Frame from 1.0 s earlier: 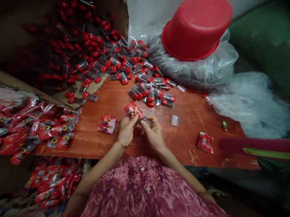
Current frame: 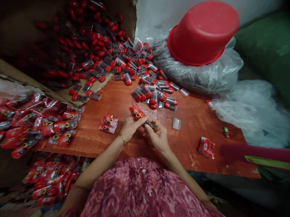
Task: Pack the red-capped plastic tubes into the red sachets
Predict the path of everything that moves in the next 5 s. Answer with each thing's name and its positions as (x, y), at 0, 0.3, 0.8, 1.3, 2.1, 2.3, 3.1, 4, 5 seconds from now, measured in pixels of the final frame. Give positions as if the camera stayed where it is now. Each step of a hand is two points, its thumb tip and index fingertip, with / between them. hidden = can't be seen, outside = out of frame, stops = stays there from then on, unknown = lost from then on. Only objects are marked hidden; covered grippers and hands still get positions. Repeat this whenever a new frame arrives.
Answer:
red-capped plastic tube: (147, 122) (146, 120) (144, 120) (149, 122) (149, 121) (149, 121) (149, 122) (156, 122) (149, 123)
red printed sachet: (137, 113) (139, 111) (139, 112) (140, 113) (142, 114) (142, 114) (141, 115) (128, 105) (139, 113)
left hand: (147, 118)/(145, 121) (143, 113)/(144, 119) (144, 116)/(144, 119) (140, 110)/(137, 117) (144, 116)/(143, 117) (143, 115)/(142, 118) (142, 113)/(139, 119) (133, 104)/(131, 111) (142, 110)/(140, 115)
right hand: (145, 125)/(146, 122) (147, 123)/(147, 121) (147, 122)/(146, 121) (149, 123)/(149, 121) (151, 123)/(151, 121) (151, 123)/(150, 122) (149, 124)/(150, 122) (156, 123)/(157, 122) (154, 130)/(152, 125)

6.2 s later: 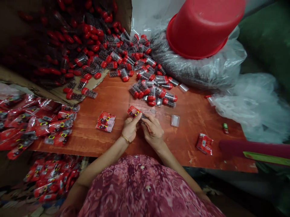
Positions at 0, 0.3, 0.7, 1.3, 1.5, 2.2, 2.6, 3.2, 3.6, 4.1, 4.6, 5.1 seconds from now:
red-capped plastic tube: (141, 116) (138, 117) (108, 116) (79, 116) (71, 117) stops
red printed sachet: (135, 112) (134, 113) (104, 114) (76, 116) (68, 116) stops
red-capped plastic tube: hidden hidden hidden hidden hidden hidden hidden (130, 93) (132, 93) (137, 106) (139, 115) (147, 123)
red printed sachet: hidden hidden hidden hidden (108, 122) (122, 111) (122, 111) (118, 109) (117, 112) (120, 113) (121, 114) (125, 116)
stack of flat red sachets: (106, 122) (106, 122) (106, 122) (106, 122) (106, 122) (121, 112) (121, 113) (118, 110) stops
left hand: (142, 113)/(141, 115) (142, 114)/(140, 116) (110, 112)/(112, 115) (78, 114)/(85, 109) (108, 121)/(103, 114) (125, 111)/(123, 106) (120, 108)/(121, 105) (117, 109)/(118, 112) (111, 108)/(112, 112) (115, 113)/(115, 115) (117, 111)/(117, 115) (122, 112)/(123, 115)
right hand: (144, 125)/(141, 119) (144, 123)/(144, 118) (133, 121)/(134, 119) (136, 101)/(137, 95) (130, 102)/(131, 93) (128, 112)/(128, 108) (129, 110)/(127, 108) (124, 109)/(124, 117) (132, 96)/(129, 94) (143, 104)/(137, 101) (143, 118)/(142, 113) (147, 129)/(147, 120)

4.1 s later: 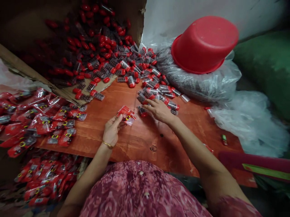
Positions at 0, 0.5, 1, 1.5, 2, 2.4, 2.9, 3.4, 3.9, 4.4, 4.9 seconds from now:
red-capped plastic tube: (142, 111) (144, 119) (152, 127) (147, 130) (144, 125) (138, 118) (103, 113) (74, 111) (74, 111) hidden hidden
red printed sachet: (128, 115) (128, 116) (132, 119) (135, 122) (138, 117) (132, 113) (98, 112) (73, 112) (73, 112) hidden hidden
red-capped plastic tube: hidden hidden hidden hidden hidden hidden hidden (155, 111) (155, 118) (155, 118) (153, 122)
red printed sachet: hidden hidden hidden hidden hidden hidden (127, 113) (127, 113) (130, 110) (138, 114) (141, 117)
left hand: (124, 115)/(122, 117) (126, 113)/(124, 117) (131, 114)/(130, 118) (134, 117)/(133, 120) (143, 117)/(142, 117) (138, 110)/(137, 113) (101, 108)/(108, 111) (130, 115)/(129, 112) (131, 114)/(131, 110) (142, 118)/(139, 118) (141, 115)/(138, 115)
right hand: (148, 109)/(142, 106) (147, 123)/(146, 118) (152, 133)/(153, 124) (148, 137)/(147, 128) (143, 129)/(144, 121) (141, 126)/(142, 115) (137, 111)/(138, 107) (149, 118)/(149, 111) (137, 111)/(134, 113) (142, 118)/(142, 126) (157, 121)/(151, 118)

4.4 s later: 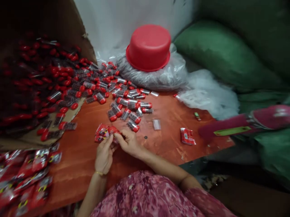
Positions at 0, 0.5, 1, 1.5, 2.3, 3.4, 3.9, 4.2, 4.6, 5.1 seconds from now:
red-capped plastic tube: (133, 125) (132, 131) (133, 134) (129, 139) (117, 134) (104, 138) (66, 146) stops
red printed sachet: (110, 132) (114, 133) (113, 133) (115, 134) (111, 131) (99, 135) (66, 145) stops
red-capped plastic tube: hidden hidden (135, 120) (135, 120) (135, 120) (135, 120) (132, 126) stops
left hand: (115, 136)/(115, 134) (114, 132)/(113, 132) (113, 131)/(111, 133) (116, 132)/(114, 136) (119, 132)/(120, 133) (103, 136)/(107, 135) (79, 139)/(86, 137) (107, 132)/(106, 130) (106, 133)/(105, 130) (111, 135)/(110, 137)
right hand: (116, 134)/(120, 142) (136, 128)/(130, 127) (136, 137)/(134, 130) (134, 144)/(130, 135) (121, 141)/(118, 131) (108, 145)/(104, 134) (133, 126)/(129, 124) (133, 132)/(131, 129) (109, 133)/(111, 134) (114, 133)/(114, 137)

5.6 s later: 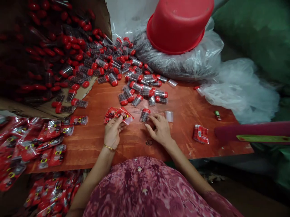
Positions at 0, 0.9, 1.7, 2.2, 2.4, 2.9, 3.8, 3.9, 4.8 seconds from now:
red-capped plastic tube: (145, 116) (141, 129) (140, 125) (133, 124) (133, 123) (105, 121) (68, 121) stops
red printed sachet: (125, 116) (129, 117) (131, 117) (126, 118) (126, 117) (102, 119) (65, 123) stops
red-capped plastic tube: (137, 100) (137, 100) (137, 100) (137, 100) (137, 100) (137, 100) (133, 117) (138, 116) (143, 118)
red printed sachet: hidden hidden hidden hidden hidden (113, 115) (113, 115) (116, 113) (123, 120)
left hand: (125, 116)/(122, 119) (128, 117)/(125, 119) (137, 122)/(133, 119) (136, 121)/(134, 121) (134, 121)/(132, 119) (105, 119)/(108, 120) (115, 114)/(116, 113) (118, 117)/(117, 113) (123, 119)/(121, 122)
right hand: (145, 124)/(146, 116) (144, 128)/(144, 135) (145, 122)/(142, 129) (139, 125)/(136, 125) (137, 123)/(135, 125) (130, 113)/(131, 116) (127, 118)/(126, 116) (122, 116)/(121, 118) (139, 120)/(145, 116)

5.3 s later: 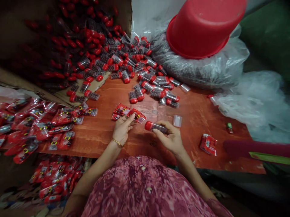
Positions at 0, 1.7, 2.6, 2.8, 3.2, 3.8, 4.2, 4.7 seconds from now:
red-capped plastic tube: (155, 127) (134, 120) (87, 116) (82, 128) stops
red printed sachet: (137, 116) (125, 113) (78, 117) (81, 128) stops
red-capped plastic tube: hidden hidden hidden hidden (141, 112) (144, 110) (144, 110) (145, 118)
red printed sachet: hidden hidden (121, 114) (121, 114) (121, 114) (125, 107) (127, 109) (127, 112)
left hand: (137, 114)/(134, 117) (133, 113)/(135, 113) (84, 113)/(89, 115) (69, 120)/(81, 119) (126, 111)/(124, 110) (125, 112)/(125, 109) (128, 112)/(129, 114) (129, 110)/(127, 113)
right hand: (155, 129)/(154, 127) (134, 122)/(133, 120) (122, 106)/(123, 100) (135, 107)/(132, 104) (139, 116)/(138, 113) (128, 109)/(131, 116) (133, 112)/(132, 119) (149, 114)/(143, 111)

